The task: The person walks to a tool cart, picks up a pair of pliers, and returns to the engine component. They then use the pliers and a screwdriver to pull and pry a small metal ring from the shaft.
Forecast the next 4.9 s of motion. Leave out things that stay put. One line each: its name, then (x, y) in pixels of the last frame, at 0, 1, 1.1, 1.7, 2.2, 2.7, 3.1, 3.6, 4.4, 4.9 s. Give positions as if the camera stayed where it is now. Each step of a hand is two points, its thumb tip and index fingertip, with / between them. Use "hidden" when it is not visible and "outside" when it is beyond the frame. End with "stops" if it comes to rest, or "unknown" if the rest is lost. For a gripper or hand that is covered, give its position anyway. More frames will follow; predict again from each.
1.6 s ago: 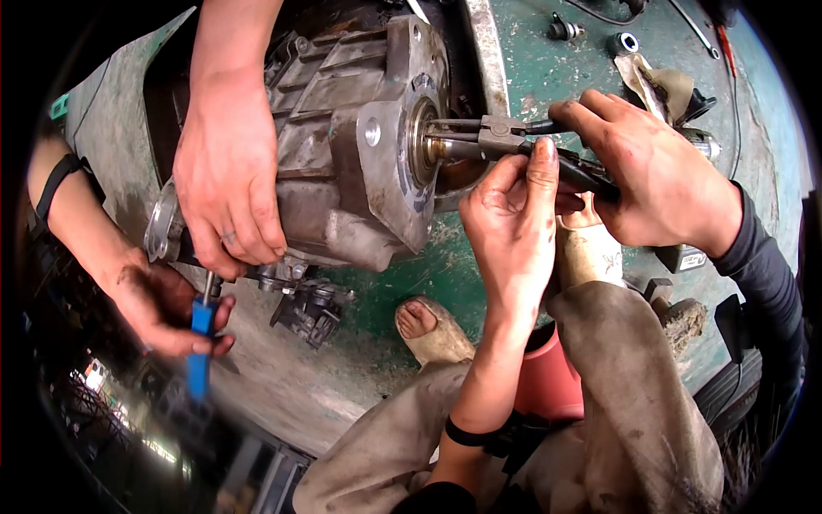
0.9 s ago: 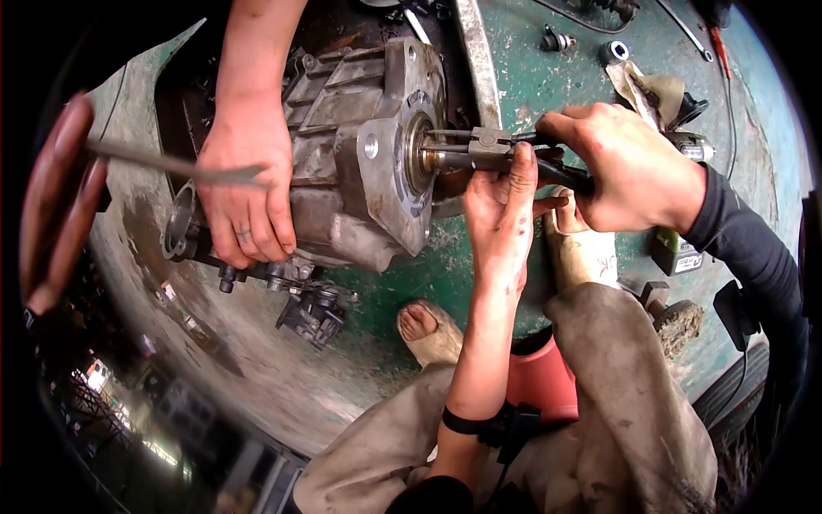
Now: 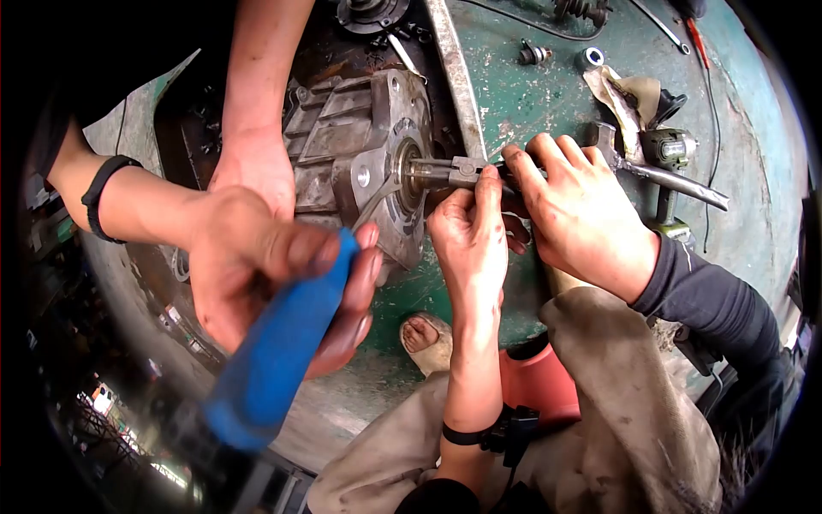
left hand: (489, 167)/(512, 192) (484, 164)/(510, 155) (484, 163)/(508, 155) (479, 159)/(511, 156) (481, 160)/(509, 160) (486, 157)/(513, 155) (486, 158)/(512, 152) (492, 156)/(518, 152) (492, 156)/(515, 149) (494, 163)/(517, 156)
right hand: (540, 216)/(527, 162) (552, 206)/(540, 171) (552, 207)/(539, 170) (549, 203)/(536, 164) (547, 195)/(538, 162) (543, 183)/(543, 160) (539, 186)/(544, 165) (552, 195)/(544, 166) (557, 209)/(550, 161) (560, 218)/(557, 175)

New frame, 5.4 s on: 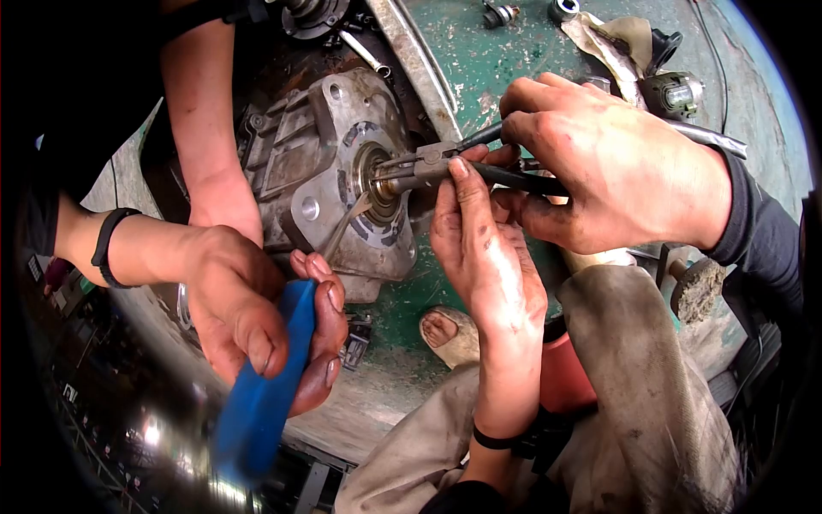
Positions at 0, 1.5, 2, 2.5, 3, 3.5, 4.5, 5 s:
black-handled snap ring pliers: (455, 157) (448, 137) (446, 136) (445, 130) (445, 144) (445, 149) stops
left hand: (449, 159)/(481, 142) (458, 135)/(484, 129) (458, 134)/(484, 122) (460, 127)/(485, 115) (456, 139)/(484, 133) (456, 147)/(483, 135) (441, 149)/(476, 142) (427, 167)/(467, 166)
right hand: (548, 192)/(518, 143) (545, 150)/(505, 105) (545, 161)/(494, 105) (505, 126)/(489, 93) (534, 162)/(501, 119) (538, 168)/(501, 126) (542, 178)/(503, 126) (558, 167)/(500, 98)

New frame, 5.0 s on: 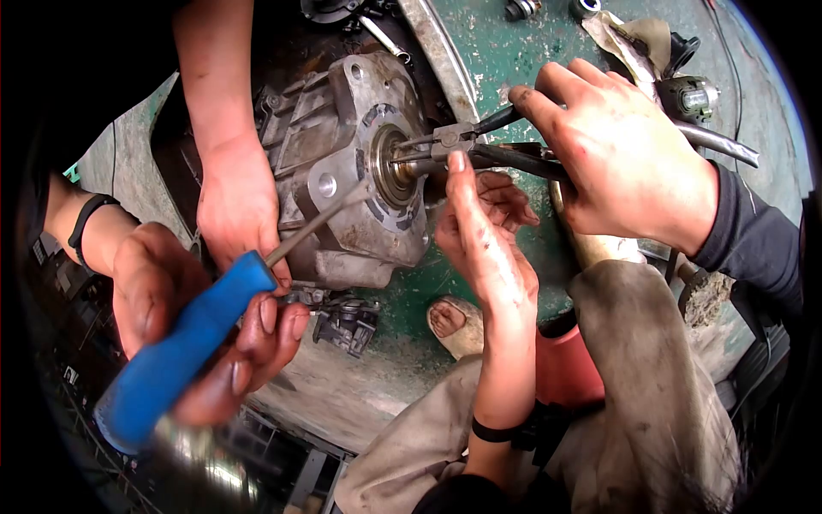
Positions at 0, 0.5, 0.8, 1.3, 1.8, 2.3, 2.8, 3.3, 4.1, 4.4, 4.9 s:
black-handled snap ring pliers: (474, 139) (475, 144) (476, 144) (478, 145) (480, 145) (542, 140) (567, 162) (472, 145) (467, 136) (467, 132) (465, 141)
left hand: (452, 153)/(489, 155) (441, 111)/(470, 96) (450, 109)/(482, 108) (447, 120)/(485, 110) (401, 143)/(427, 123) (504, 148)/(524, 129) (580, 193)/(570, 161) (473, 160)/(492, 159) (461, 140)/(485, 152) (463, 145)/(485, 138) (458, 157)/(480, 155)
right hand: (581, 161)/(528, 88) (559, 168)/(552, 128) (551, 159)/(548, 130) (555, 164)/(544, 118) (547, 162)/(538, 118) (614, 198)/(592, 117) (625, 240)/(614, 182) (563, 181)/(531, 150) (561, 172)/(524, 139) (557, 163)/(521, 130) (555, 189)/(527, 148)

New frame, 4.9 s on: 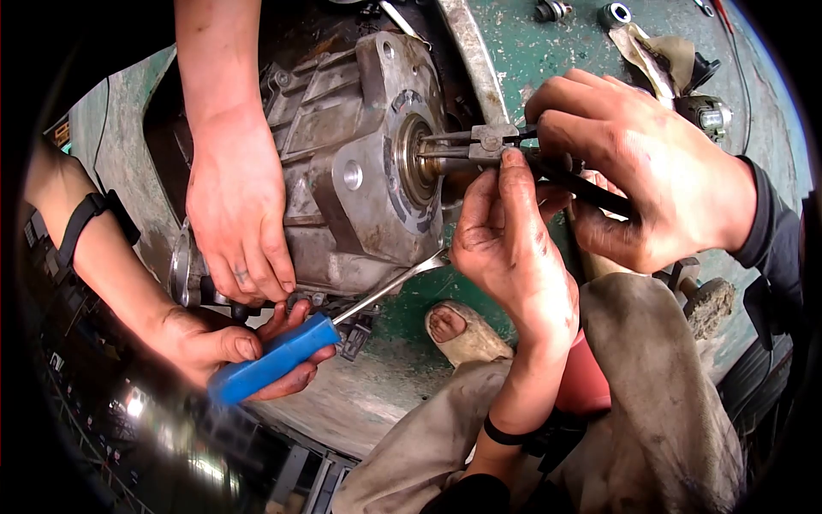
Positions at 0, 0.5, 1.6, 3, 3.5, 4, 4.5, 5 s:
black-handled snap ring pliers: (511, 143) (515, 141) (516, 132) (525, 135) (522, 131) stops
left hand: (504, 160)/(524, 159) (510, 153)/(526, 151) (501, 156)/(517, 147) (468, 112)/(486, 125) (449, 133)/(455, 105) (452, 135)/(452, 106) (435, 153)/(468, 102) (436, 151)/(469, 104)
right hand: (600, 203)/(577, 158) (579, 125)/(544, 111) (628, 160)/(593, 111) (614, 169)/(573, 116) (621, 171)/(586, 125) (616, 174)/(608, 148) (612, 171)/(599, 142) (614, 175)/(587, 137)

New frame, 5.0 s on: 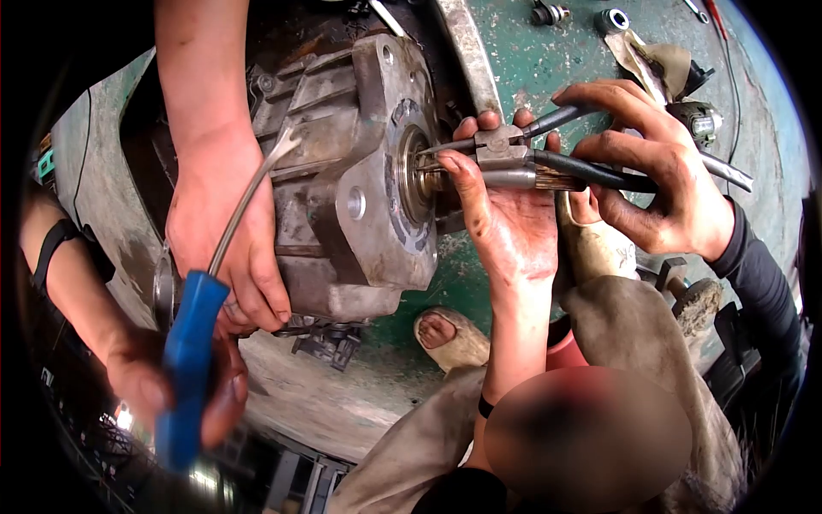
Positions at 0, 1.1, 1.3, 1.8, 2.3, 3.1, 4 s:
black-handled snap ring pliers: (521, 145) (521, 149) (520, 150) (520, 152) (513, 140) (512, 138) (643, 273)
left hand: (435, 168)/(469, 116) (452, 193)/(471, 135) (457, 192)/(474, 135) (455, 186)/(477, 136) (451, 165)/(478, 123) (444, 174)/(462, 125) (504, 208)/(538, 197)
right hand: (615, 191)/(590, 153) (623, 184)/(606, 141) (622, 186)/(607, 144) (621, 185)/(606, 150) (613, 182)/(591, 142) (622, 184)/(597, 136) (673, 279)/(675, 266)

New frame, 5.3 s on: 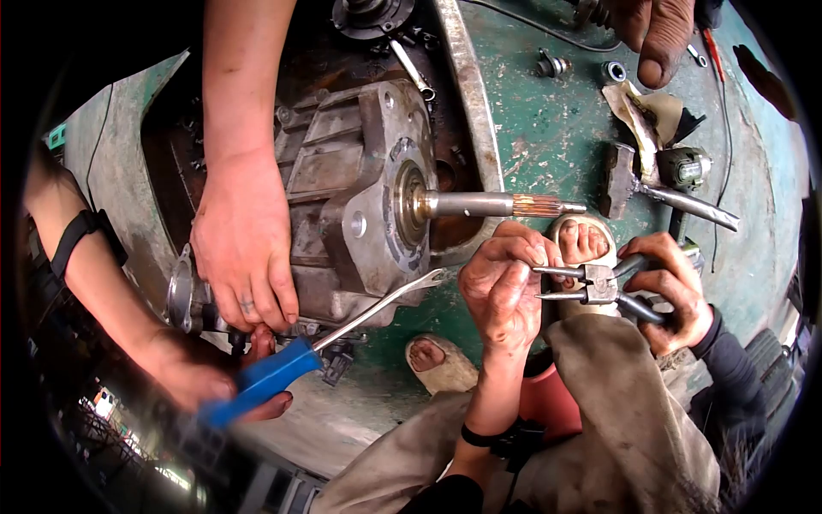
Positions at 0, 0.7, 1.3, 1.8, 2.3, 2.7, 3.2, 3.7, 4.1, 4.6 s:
black-handled snap ring pliers: (614, 285) (534, 192) (505, 191) (505, 192) (503, 188) (502, 196) (503, 181) (501, 182) (498, 184) (494, 170)
left hand: (512, 267)/(524, 251) (466, 239)/(497, 219) (476, 225)/(501, 205) (482, 218)/(508, 210) (490, 214)/(511, 204) (495, 217)/(515, 210) (491, 199)/(519, 200) (492, 201)/(523, 204) (490, 193)/(523, 199) (494, 174)/(537, 198)
right hand: (648, 309)/(634, 281) (617, 236)/(600, 197) (577, 229)/(575, 192) (588, 232)/(572, 193) (587, 232)/(571, 191) (590, 246)/(564, 199) (594, 232)/(571, 180) (592, 229)/(572, 182) (588, 212)/(559, 171) (579, 150)/(541, 130)

